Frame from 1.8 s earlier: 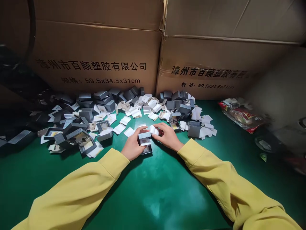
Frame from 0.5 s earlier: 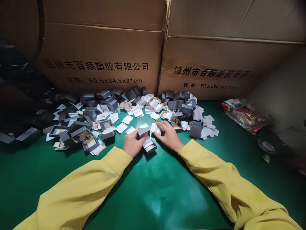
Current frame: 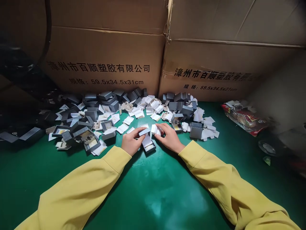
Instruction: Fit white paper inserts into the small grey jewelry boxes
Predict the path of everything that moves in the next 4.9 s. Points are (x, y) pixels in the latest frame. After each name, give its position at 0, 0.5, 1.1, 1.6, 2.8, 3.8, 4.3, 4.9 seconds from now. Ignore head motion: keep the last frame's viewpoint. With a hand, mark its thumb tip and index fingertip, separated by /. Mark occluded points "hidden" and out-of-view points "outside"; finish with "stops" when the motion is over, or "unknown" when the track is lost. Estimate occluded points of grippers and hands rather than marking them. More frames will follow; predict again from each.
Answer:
small grey hinged jewelry box: (147, 140) (146, 143) (144, 148) (145, 144) (143, 143) (142, 143) stops
white paper insert: (156, 130) (157, 130) (156, 130) (160, 127) (147, 142) (147, 143) (144, 144) (147, 145)
right hand: (155, 135)/(154, 126) (157, 134)/(155, 126) (157, 135)/(155, 127) (160, 134)/(159, 123) (148, 150)/(148, 136) (152, 153)/(146, 146) (150, 150)/(145, 145) (145, 152)/(142, 139)

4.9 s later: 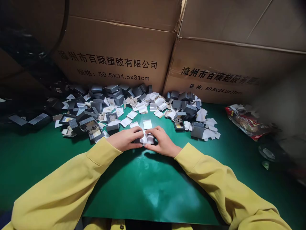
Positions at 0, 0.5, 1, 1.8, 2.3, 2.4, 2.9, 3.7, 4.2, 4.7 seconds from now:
small grey hinged jewelry box: (145, 139) (144, 139) (143, 140) (143, 142) (142, 142) (141, 141) (142, 140) (151, 136) stops
white paper insert: (150, 139) (148, 140) (147, 142) hidden hidden hidden hidden (155, 135) stops
left hand: (142, 145)/(141, 141) (141, 145)/(143, 140) (141, 145)/(142, 142) (141, 147)/(143, 143) (140, 146)/(141, 142) (140, 146)/(141, 141) (142, 145)/(144, 140) (147, 142)/(146, 138) (149, 143)/(149, 137) (150, 145)/(151, 138)
right hand: (146, 145)/(145, 133) (146, 145)/(142, 138) (146, 146)/(145, 142) (146, 147)/(145, 146) (146, 150)/(142, 146) (146, 151)/(141, 146) (145, 153)/(140, 145) (152, 139)/(152, 129) (153, 139)/(153, 130) (153, 140)/(153, 132)

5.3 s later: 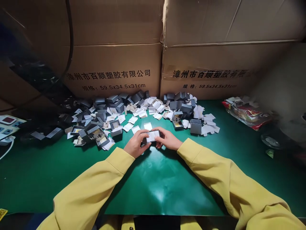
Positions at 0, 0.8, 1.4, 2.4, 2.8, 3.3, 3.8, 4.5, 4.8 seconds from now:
small grey hinged jewelry box: (150, 137) (150, 136) (149, 142) (190, 95) (192, 88) (194, 89) (180, 96) stops
white paper insert: (154, 135) (153, 136) (153, 148) hidden hidden hidden hidden hidden hidden
small grey hinged jewelry box: (117, 133) (117, 133) (117, 133) (117, 133) (117, 133) (117, 133) (117, 133) (119, 129) (148, 125)
left hand: (150, 144)/(149, 138) (150, 141)/(146, 127) (149, 141)/(150, 128) (193, 97)/(192, 84) (195, 91)/(195, 80) (194, 95)/(198, 87) (161, 114)/(164, 109) (123, 134)/(124, 131) (147, 136)/(151, 132)
right hand: (154, 137)/(151, 131) (156, 132)/(151, 130) (150, 142)/(152, 145) (194, 96)/(193, 99) (195, 94)/(193, 94) (198, 91)/(196, 86) (188, 100)/(183, 102) (153, 130)/(160, 137) (151, 130)/(153, 133)

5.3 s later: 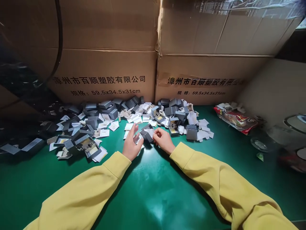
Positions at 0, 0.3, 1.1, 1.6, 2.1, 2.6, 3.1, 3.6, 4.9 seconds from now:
small grey hinged jewelry box: (148, 134) (147, 138) (150, 135) (149, 137) (150, 138) (151, 138) (149, 136) (151, 136) (119, 129)
white paper insert: hidden hidden (159, 136) (153, 136) (155, 138) (151, 139) (148, 137) hidden (120, 131)
left hand: (142, 138)/(136, 123) (149, 142)/(148, 130) (146, 136)/(146, 127) (145, 135)/(149, 132) (147, 136)/(151, 133) (148, 136)/(152, 134) (147, 135)/(148, 131) (148, 137)/(150, 130) (117, 129)/(124, 126)
right hand: (154, 136)/(154, 136) (152, 138)/(152, 139) (158, 133)/(155, 135) (156, 132)/(155, 134) (157, 134)/(154, 136) (153, 135)/(155, 137) (151, 138)/(150, 136) (149, 138)/(152, 138) (144, 135)/(142, 134)

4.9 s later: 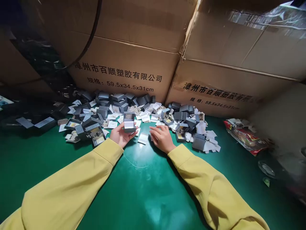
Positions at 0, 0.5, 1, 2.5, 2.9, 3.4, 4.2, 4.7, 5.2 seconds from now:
small grey hinged jewelry box: (129, 123) (133, 125) (135, 125) (155, 135) (158, 137) (158, 138) (156, 135) (150, 144) (133, 144)
white paper insert: (129, 125) (133, 128) (134, 127) (154, 137) hidden hidden hidden hidden hidden
white paper insert: hidden hidden (152, 119) (167, 129) (161, 133) (159, 135) (155, 134) (150, 146) (134, 146)
left hand: (127, 123)/(133, 121) (130, 125)/(137, 122) (131, 125)/(138, 124) (151, 133)/(155, 134) (156, 135)/(158, 132) (157, 135)/(158, 132) (154, 133)/(157, 132) (152, 135)/(154, 135) (135, 136)/(135, 138)
right hand: (151, 134)/(149, 132) (140, 119)/(142, 120) (152, 116)/(150, 117) (169, 130)/(170, 129) (165, 133)/(163, 132) (164, 133)/(162, 132) (161, 139)/(156, 131) (157, 143)/(149, 137) (156, 139)/(149, 137)

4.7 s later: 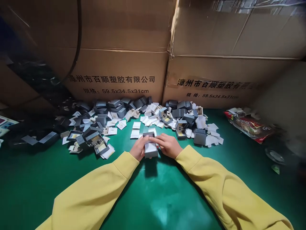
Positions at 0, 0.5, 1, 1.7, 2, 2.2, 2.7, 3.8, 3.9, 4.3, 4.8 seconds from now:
small grey hinged jewelry box: (150, 145) (134, 147) (137, 144) (132, 140) (133, 139) (134, 139) (136, 141) (131, 139) (131, 139) (130, 138) (133, 139)
white paper insert: (151, 147) (134, 149) (137, 146) (134, 139) (135, 138) (135, 139) (137, 143) (133, 137) (133, 137) (132, 137) (134, 138)
left hand: (150, 136)/(154, 135) (135, 139)/(134, 141) (134, 136)/(137, 137) (133, 131)/(138, 130) (134, 130)/(140, 130) (134, 130)/(139, 129) (137, 133)/(140, 132) (133, 131)/(137, 130) stops
right hand: (157, 143)/(149, 138) (156, 139)/(148, 138) (134, 113)/(134, 114) (147, 135)/(147, 134) (145, 134)/(145, 132) (148, 130)/(147, 130) (147, 132)/(149, 132) (147, 133)/(147, 133) (147, 132)/(147, 131) (146, 136)/(146, 136) (144, 138)/(147, 135)

